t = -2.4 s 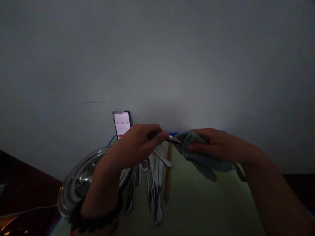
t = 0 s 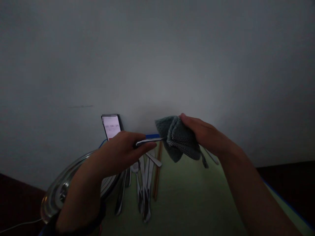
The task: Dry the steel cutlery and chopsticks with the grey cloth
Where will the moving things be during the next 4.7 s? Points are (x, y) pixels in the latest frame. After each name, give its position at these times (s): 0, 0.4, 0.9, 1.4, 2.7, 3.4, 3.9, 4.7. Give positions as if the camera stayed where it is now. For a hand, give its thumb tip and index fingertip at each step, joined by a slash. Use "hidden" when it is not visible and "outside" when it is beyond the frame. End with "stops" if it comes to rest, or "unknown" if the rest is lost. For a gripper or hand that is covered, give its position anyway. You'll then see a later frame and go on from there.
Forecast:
grey cloth: (178, 138) (178, 139) (171, 138) (171, 140) (160, 145) (188, 155) (177, 120) (184, 171)
steel spoon: (159, 140) (160, 138) (151, 136) (154, 143) (150, 140) (158, 142) (161, 125) hidden
left hand: (155, 146)/(144, 154) (156, 144)/(145, 154) (151, 140)/(142, 150) (149, 145)/(143, 154) (150, 142)/(144, 156) (152, 143)/(144, 155) (158, 127)/(154, 140) (159, 149)/(150, 162)
right hand: (181, 116)/(172, 128) (170, 125)/(169, 122) (168, 159)/(160, 121) (174, 138)/(168, 143) (163, 144)/(157, 149) (176, 144)/(167, 141) (182, 108)/(175, 108) (167, 162)/(165, 161)

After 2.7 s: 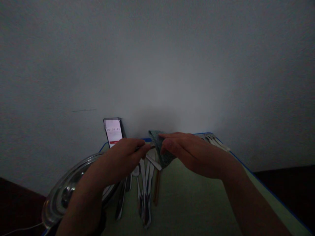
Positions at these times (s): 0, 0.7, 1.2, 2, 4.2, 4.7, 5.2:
grey cloth: (161, 149) (189, 159) (178, 125) (185, 176) (183, 136) (172, 132) (174, 146)
steel spoon: (151, 145) (160, 147) (163, 130) hidden (162, 141) (163, 154) (148, 137)
left hand: (152, 147)/(146, 160) (154, 148)/(146, 160) (160, 132)/(155, 145) (160, 154)/(152, 166) (163, 156)/(154, 175) (170, 161)/(167, 172) (142, 135)/(139, 145)
right hand: (164, 149)/(159, 153) (177, 149)/(168, 145) (183, 114)/(176, 114) (168, 167)/(167, 166) (189, 116)/(166, 121) (178, 116)/(170, 120) (165, 132)/(166, 139)

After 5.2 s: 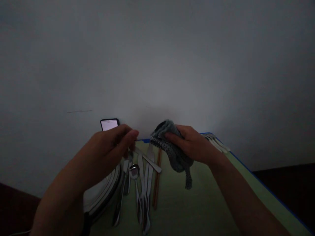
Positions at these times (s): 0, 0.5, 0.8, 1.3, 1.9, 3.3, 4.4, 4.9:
grey cloth: (173, 148) (173, 162) (182, 156) (192, 157) (192, 171) (187, 155) (190, 170) (189, 167)
steel spoon: (146, 139) (154, 139) (159, 139) (166, 145) (165, 162) (161, 144) (163, 149) (164, 143)
left hand: (139, 137)/(136, 147) (152, 144)/(152, 145) (136, 136)/(134, 137) (144, 151)/(141, 154) (147, 172)/(145, 169) (142, 150)/(151, 144) (159, 153)/(153, 150) (157, 155)/(164, 132)
right hand: (164, 134)/(165, 141) (162, 149)/(166, 155) (172, 146)/(174, 152) (179, 147)/(187, 153) (175, 162)/(175, 166) (178, 149)/(180, 152) (173, 160)/(174, 162) (174, 157)/(174, 160)

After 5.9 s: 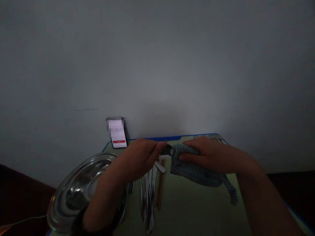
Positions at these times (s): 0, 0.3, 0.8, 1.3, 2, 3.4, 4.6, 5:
grey cloth: (195, 169) (187, 168) (192, 155) (186, 151) (179, 161) (198, 185) (200, 178) (198, 188)
steel spoon: (170, 149) (163, 155) (171, 142) (168, 139) (160, 145) (184, 174) (186, 170) (182, 177)
left hand: (166, 145)/(161, 159) (164, 147)/(158, 161) (160, 146)/(160, 133) (160, 145)/(160, 130) (160, 149)/(159, 137) (175, 171)/(180, 170) (176, 174)/(176, 164) (173, 168)/(170, 191)
right hand: (181, 159)/(180, 161) (174, 156)/(174, 160) (182, 142)/(183, 151) (175, 144)/(176, 146) (166, 153)/(167, 157) (193, 180)/(195, 179) (195, 176)/(193, 171) (190, 182)/(194, 182)

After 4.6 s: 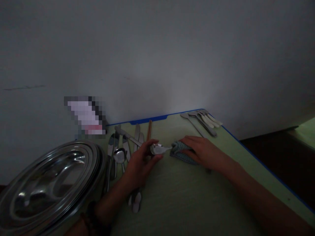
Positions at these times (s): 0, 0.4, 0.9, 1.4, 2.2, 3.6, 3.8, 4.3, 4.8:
grey cloth: (184, 154) (183, 163) (176, 171) (186, 159) (185, 165) (194, 173) (207, 165) (188, 175) (194, 169)
steel spoon: (170, 149) (166, 156) (158, 165) (171, 153) (167, 159) (171, 158) (181, 155) (168, 158) (172, 155)
left hand: (160, 154)/(159, 144) (156, 149)/(153, 173) (161, 157)/(153, 177) (156, 146)/(156, 160) (162, 165)/(168, 150) (163, 166)/(165, 149) (162, 161)/(162, 146) (163, 159)/(162, 153) (159, 149)/(158, 145)
right hand: (180, 152)/(178, 148) (174, 159)/(178, 159) (165, 165)/(173, 170) (179, 156)/(183, 155) (175, 152)/(180, 161) (179, 163)/(183, 168) (192, 158)/(196, 163) (174, 163)/(181, 168) (182, 158)/(189, 163)

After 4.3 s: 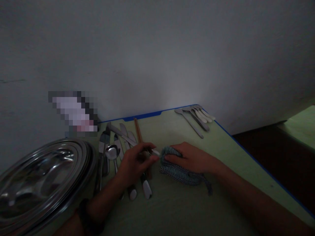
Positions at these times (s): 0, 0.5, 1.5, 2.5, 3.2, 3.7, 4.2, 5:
grey cloth: (179, 169) (185, 164) (189, 163) (178, 168) (178, 168) (178, 168) (178, 168) (170, 181)
steel spoon: (159, 154) (164, 151) (163, 153) (170, 124) (178, 124) (178, 122) (180, 121) (177, 124)
left hand: (155, 155)/(154, 149) (151, 145)/(150, 141) (154, 153)/(150, 150) (153, 151)/(143, 130) (155, 155)/(163, 149) (155, 155)/(164, 150) (156, 155)/(164, 150) (131, 167)/(130, 159)
right hand: (165, 158)/(173, 163) (173, 153)/(180, 158) (174, 155)/(181, 160) (179, 134)/(171, 125) (182, 133)/(180, 130) (180, 132)/(179, 127) (181, 131)/(181, 126) (156, 158)/(154, 150)

